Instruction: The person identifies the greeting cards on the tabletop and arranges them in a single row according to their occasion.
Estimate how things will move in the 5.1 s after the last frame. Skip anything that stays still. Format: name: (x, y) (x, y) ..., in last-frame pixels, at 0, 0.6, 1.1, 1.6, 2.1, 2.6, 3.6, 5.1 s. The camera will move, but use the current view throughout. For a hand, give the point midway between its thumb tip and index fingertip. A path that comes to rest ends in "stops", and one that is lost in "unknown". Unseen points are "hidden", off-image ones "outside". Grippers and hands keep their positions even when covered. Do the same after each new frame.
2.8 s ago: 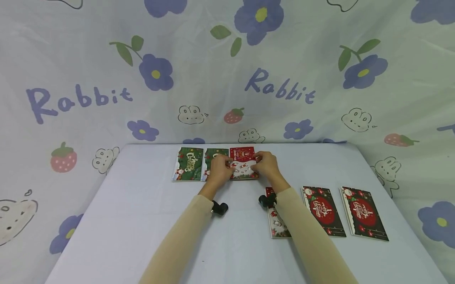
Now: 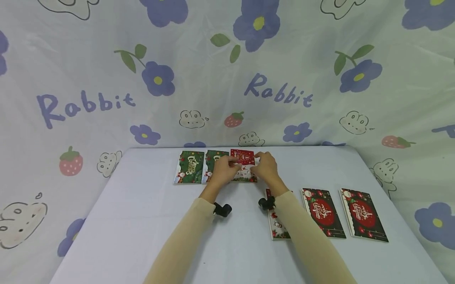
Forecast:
red and white Christmas card: (276, 219) (276, 219) (276, 219) (276, 219) (286, 210) (286, 210) (286, 209) (295, 192)
left hand: (233, 163) (246, 171) (262, 182) (268, 191) (264, 194) (262, 198) (264, 194) (270, 194)
right hand: (246, 162) (252, 166) (269, 177) (281, 186) (283, 190) (283, 192) (283, 190) (290, 175)

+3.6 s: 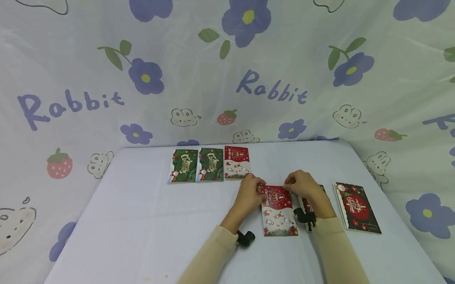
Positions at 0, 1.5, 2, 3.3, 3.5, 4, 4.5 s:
red and white Christmas card: (278, 210) (284, 192) (277, 188) (260, 172) (263, 170) (264, 160) (263, 160)
left hand: (259, 192) (265, 192) (260, 186) (241, 173) (244, 171) (246, 159) (246, 159)
right hand: (278, 187) (284, 172) (281, 167) (266, 172) (268, 171) (267, 160) (267, 161)

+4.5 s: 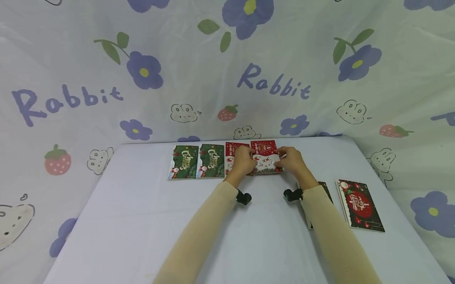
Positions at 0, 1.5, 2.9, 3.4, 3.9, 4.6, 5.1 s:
dark Christmas card with red bauble: (325, 190) (325, 190) (325, 190) (325, 190) (319, 209) (323, 206) (325, 206)
left hand: (248, 156) (246, 160) (276, 167) (291, 182) (297, 186) stops
right hand: (268, 158) (266, 161) (284, 162) (300, 172) (314, 180) (317, 185) (316, 185)

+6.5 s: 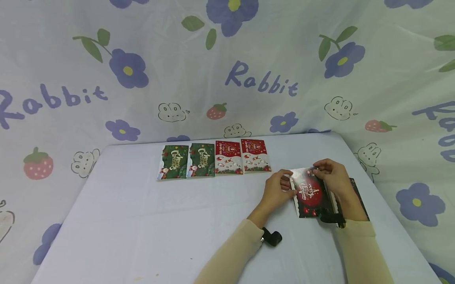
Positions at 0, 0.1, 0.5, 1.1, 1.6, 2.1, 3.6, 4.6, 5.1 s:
dark Christmas card with red bauble: (310, 192) (310, 188) (308, 185) (299, 177) (289, 168) (286, 167) (281, 153) stops
left hand: (289, 184) (290, 184) (290, 186) (281, 178) (270, 171) (267, 171) (264, 157) stops
right hand: (308, 169) (310, 166) (312, 164) (304, 161) (293, 169) (291, 168) (282, 154) stops

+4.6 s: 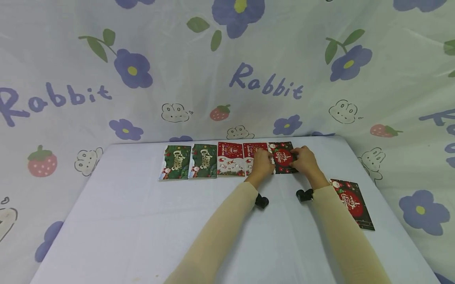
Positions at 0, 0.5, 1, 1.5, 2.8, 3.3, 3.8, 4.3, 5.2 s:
dark Christmas card with red bauble: (352, 204) (352, 204) (352, 204) (352, 204) (352, 204) (350, 205) (349, 205) (346, 205) (342, 201)
left hand: (266, 161) (266, 161) (265, 162) (267, 162) (318, 183) (326, 190) (324, 191) (323, 189) (317, 183)
right hand: (284, 158) (285, 158) (285, 158) (283, 157) (333, 172) (350, 184) (348, 184) (345, 184) (338, 177)

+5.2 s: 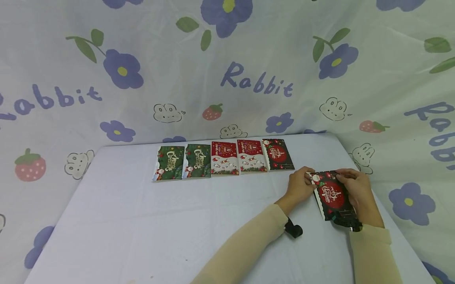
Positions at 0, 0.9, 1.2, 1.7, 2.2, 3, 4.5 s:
dark Christmas card with red bauble: (333, 195) (329, 188) (327, 186) (324, 179) (319, 174) (307, 153) (301, 153)
left hand: (309, 180) (311, 181) (311, 187) (309, 180) (304, 175) (290, 157) (291, 158)
right hand: (329, 173) (326, 170) (326, 168) (323, 171) (324, 175) (312, 153) (305, 154)

